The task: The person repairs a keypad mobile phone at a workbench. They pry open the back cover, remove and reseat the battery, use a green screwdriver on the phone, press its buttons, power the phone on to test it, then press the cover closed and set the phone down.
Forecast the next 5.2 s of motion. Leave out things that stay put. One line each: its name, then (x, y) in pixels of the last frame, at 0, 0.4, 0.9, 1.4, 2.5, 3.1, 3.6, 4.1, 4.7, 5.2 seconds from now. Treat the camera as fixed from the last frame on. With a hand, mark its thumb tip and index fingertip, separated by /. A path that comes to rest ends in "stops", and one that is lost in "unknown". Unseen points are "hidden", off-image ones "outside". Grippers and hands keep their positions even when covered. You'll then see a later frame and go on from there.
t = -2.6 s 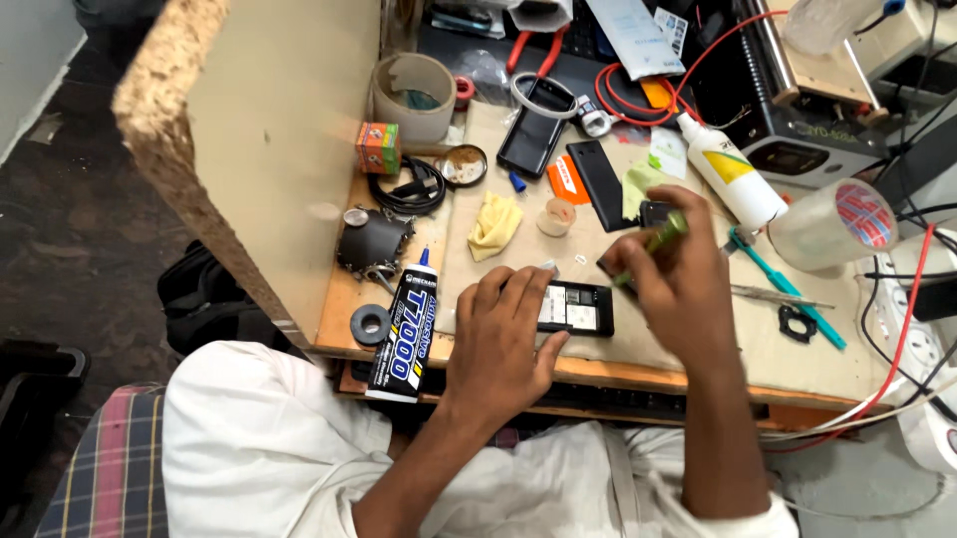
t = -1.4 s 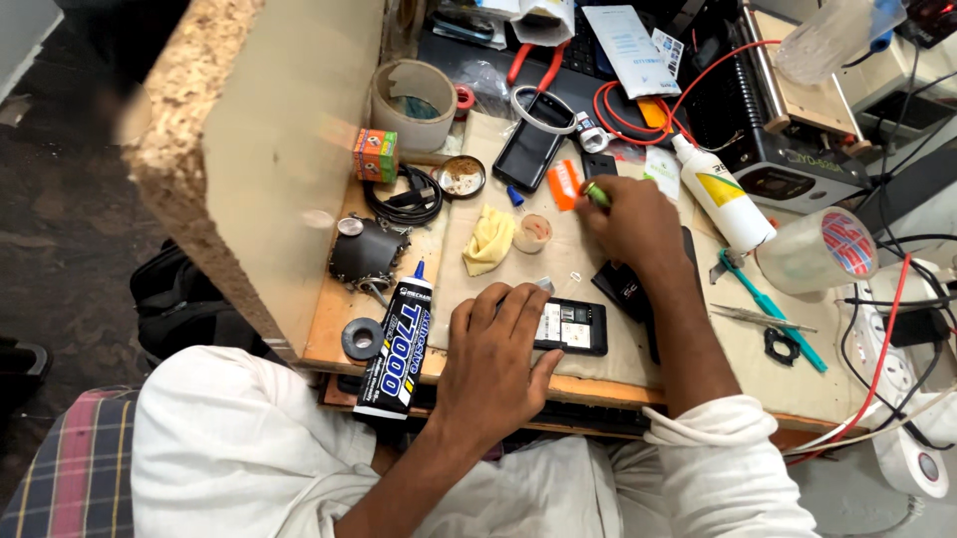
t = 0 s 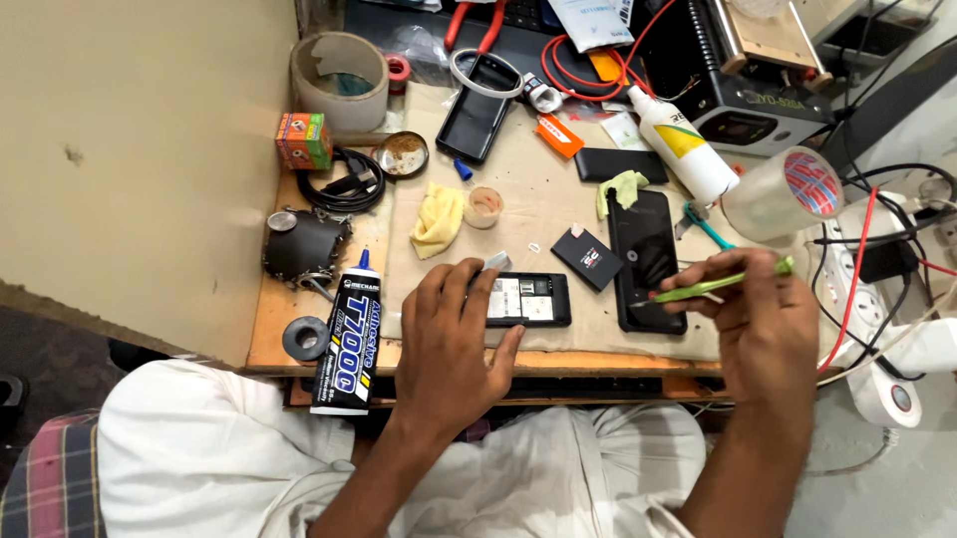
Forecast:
green screwdriver: (715, 284) (650, 312) (502, 141) (358, 256) hidden (354, 262) (335, 282) (347, 278) (340, 274) (348, 267)
left hand: (515, 333)/(489, 268) (530, 358)/(516, 320) (465, 338)/(457, 322) (466, 348)/(456, 334) stops
right hand: (765, 252)/(714, 263) (646, 318)/(670, 255) (484, 178)/(467, 166) (360, 270)/(370, 258) (373, 226)/(361, 203) (364, 267)/(340, 246) (349, 265)/(318, 258) (374, 280)/(343, 269) (375, 268)/(376, 260) (370, 266)/(383, 259)

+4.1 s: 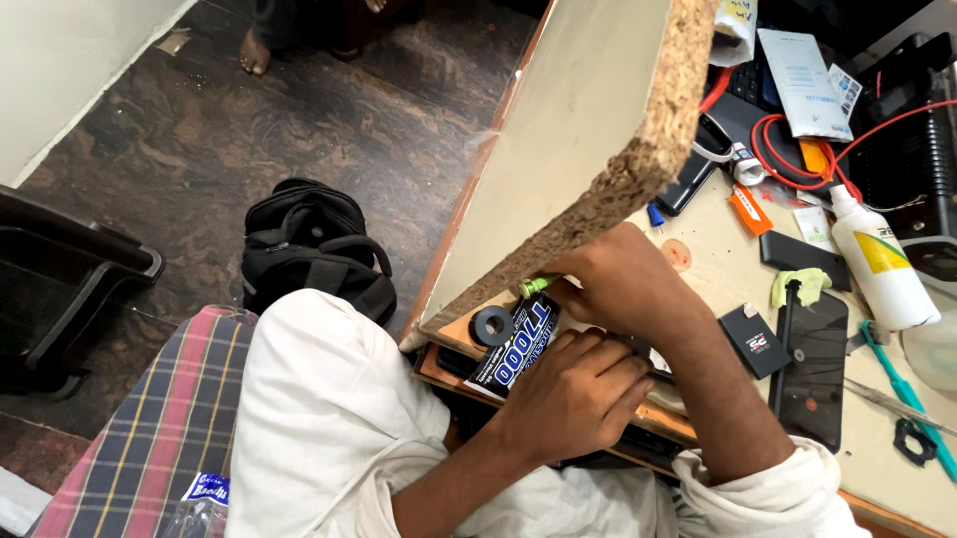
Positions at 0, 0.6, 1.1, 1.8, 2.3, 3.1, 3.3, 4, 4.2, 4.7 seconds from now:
green screwdriver: (538, 284) (529, 277) (533, 273) (593, 248) (653, 222) (763, 369) (942, 434) (916, 450) stops
left hand: (646, 388)/(637, 372) (644, 389)/(639, 372) (646, 389)/(642, 370) (650, 386)/(644, 373) (624, 337)/(622, 328) (690, 378)/(693, 382) (695, 375)/(700, 384) (716, 400)/(716, 403) stops
right hand: (562, 294)/(538, 275) (563, 282)/(567, 276) (556, 279)/(569, 276) (544, 223)/(536, 216) (638, 264)/(631, 252) (742, 391)/(745, 371) (915, 422)/(914, 397) (909, 449)/(931, 441) stops

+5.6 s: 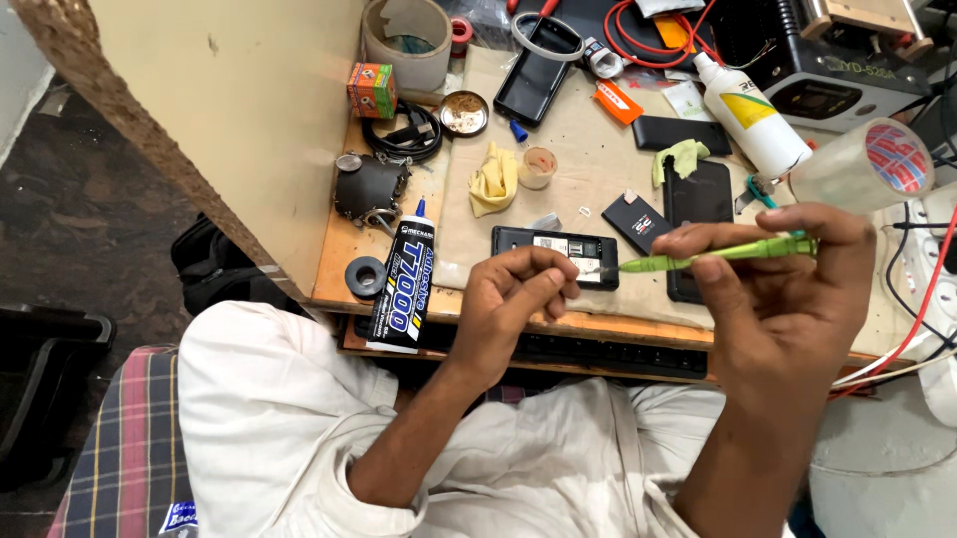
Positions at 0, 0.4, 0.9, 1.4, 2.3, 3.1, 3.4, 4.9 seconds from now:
green screwdriver: (712, 256) (643, 197) (625, 200) (616, 201) (617, 189) (603, 192) (606, 194) (614, 187)
left hand: (559, 275)/(574, 276) (562, 290)/(548, 252) (557, 290)/(547, 256) (555, 287)/(546, 257) (553, 285)/(545, 262) (554, 285)/(543, 265) (553, 286)/(543, 265) (556, 288)/(549, 260)
right hand: (703, 253)/(768, 228) (634, 199)/(660, 164) (619, 199)/(636, 167) (597, 196)/(624, 169) (579, 206)/(627, 162) (580, 207)/(613, 163) (596, 215)/(614, 177) (758, 244)/(773, 225)

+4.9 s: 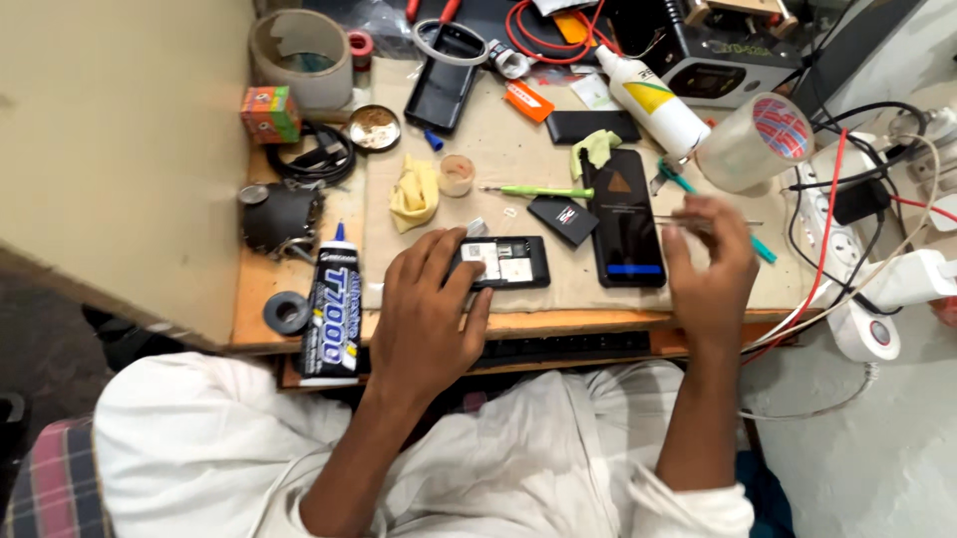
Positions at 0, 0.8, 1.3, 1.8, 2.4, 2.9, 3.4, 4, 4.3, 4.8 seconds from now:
black phone battery: (564, 217) (564, 217) (585, 230) (579, 195) (471, 220) (506, 247) (438, 233) (438, 236) (403, 290) (363, 381)
small white SIM card: hidden hidden hidden hidden hidden (525, 273) (472, 226) (474, 234) (438, 298) (391, 394)
left hand: (486, 295)/(475, 268) (494, 290)/(482, 256) (574, 242)/(601, 213) (600, 225)/(613, 153) (498, 258)/(483, 175) (519, 284)/(487, 204) (415, 221)/(398, 220) (427, 222)/(410, 223) (388, 281)/(361, 271) (346, 374)/(320, 355)

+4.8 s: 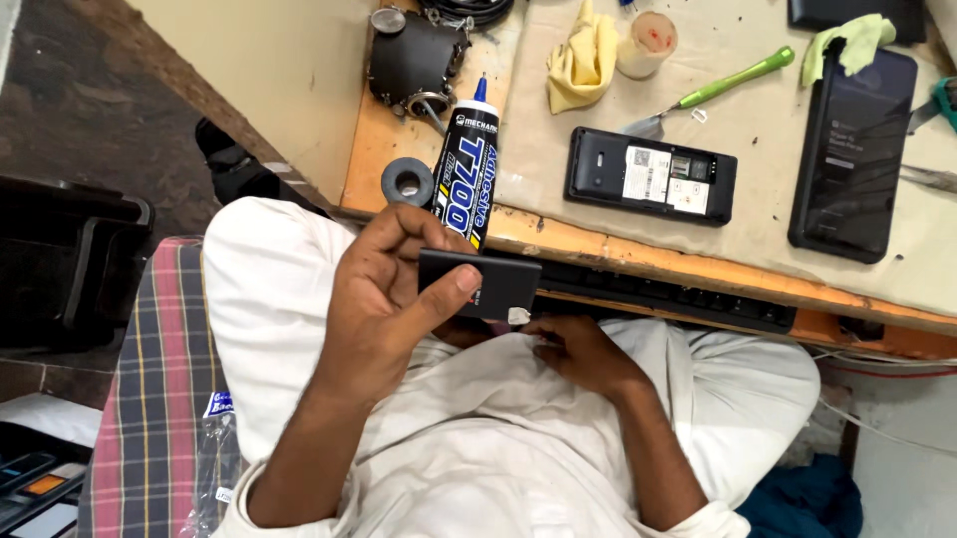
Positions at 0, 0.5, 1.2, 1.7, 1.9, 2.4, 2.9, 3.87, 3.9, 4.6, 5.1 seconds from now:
black phone battery: (478, 287) (526, 325) (571, 359) (568, 356) (571, 357) (569, 358) (564, 351) (568, 326) (568, 326) (560, 335) (554, 337)
red SIM card: hidden hidden (650, 194) (672, 176) (668, 180) (680, 166) (676, 164) (684, 159) (687, 156) (700, 159) (698, 161)
small white SIM card: (517, 315) (548, 361) (561, 401) (557, 397) (559, 399) (559, 397) (555, 391) (558, 371) (558, 371) (551, 379) (546, 381)
left hand: (469, 278)/(442, 247) (523, 321)/(506, 287) (585, 363)/(583, 337) (583, 358)/(582, 331) (586, 359)/(585, 335) (585, 358)/(587, 331) (580, 352)/(581, 328) (581, 336)/(580, 317) (581, 337)/(579, 317) (572, 343)/(575, 322) (570, 344)/(570, 323)
right hand: (537, 353)/(522, 338) (601, 358)/(590, 340) (731, 190)/(730, 161) (690, 182)/(682, 157) (682, 188)/(682, 165) (697, 178)/(692, 154) (755, 162)/(747, 135) (700, 182)/(700, 151) (701, 180)/(702, 147) (709, 162)/(722, 142) (702, 170)/(712, 148)

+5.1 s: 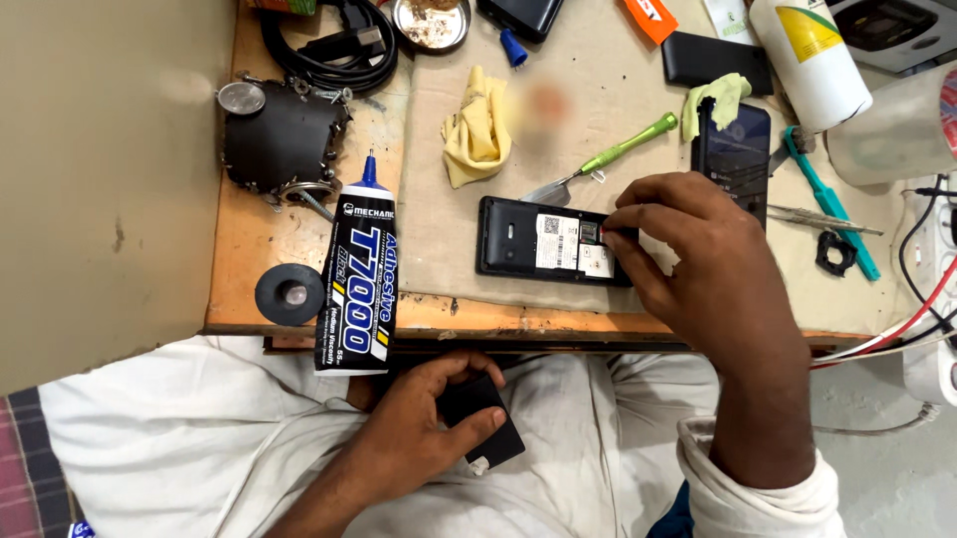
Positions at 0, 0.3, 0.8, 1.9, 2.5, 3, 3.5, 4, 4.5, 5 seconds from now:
black phone battery: (481, 423) (481, 423) (485, 424) (546, 402) (542, 410) (513, 402) (503, 397) (503, 394) (513, 392) (492, 424)
small white SIM card: (478, 466) (478, 466) (482, 465) (569, 422) (576, 440) (633, 256) (608, 241) (605, 241) (634, 234) (624, 238)
left hand: (499, 422)/(496, 395) (499, 420)/(497, 393) (503, 420)/(500, 393) (552, 393)/(529, 357) (548, 400)/(528, 366) (518, 388)/(500, 355) (507, 386)/(493, 359) (508, 381)/(494, 352) (516, 391)/(503, 352) (544, 374)/(514, 380)
right hand: (609, 242)/(615, 220) (632, 243)/(625, 223) (641, 251)/(623, 225) (574, 436)/(580, 417) (581, 458)/(589, 438) (644, 266)/(657, 262) (616, 247)/(623, 237) (629, 257)/(618, 235) (654, 259)/(644, 230) (627, 257)/(635, 236)

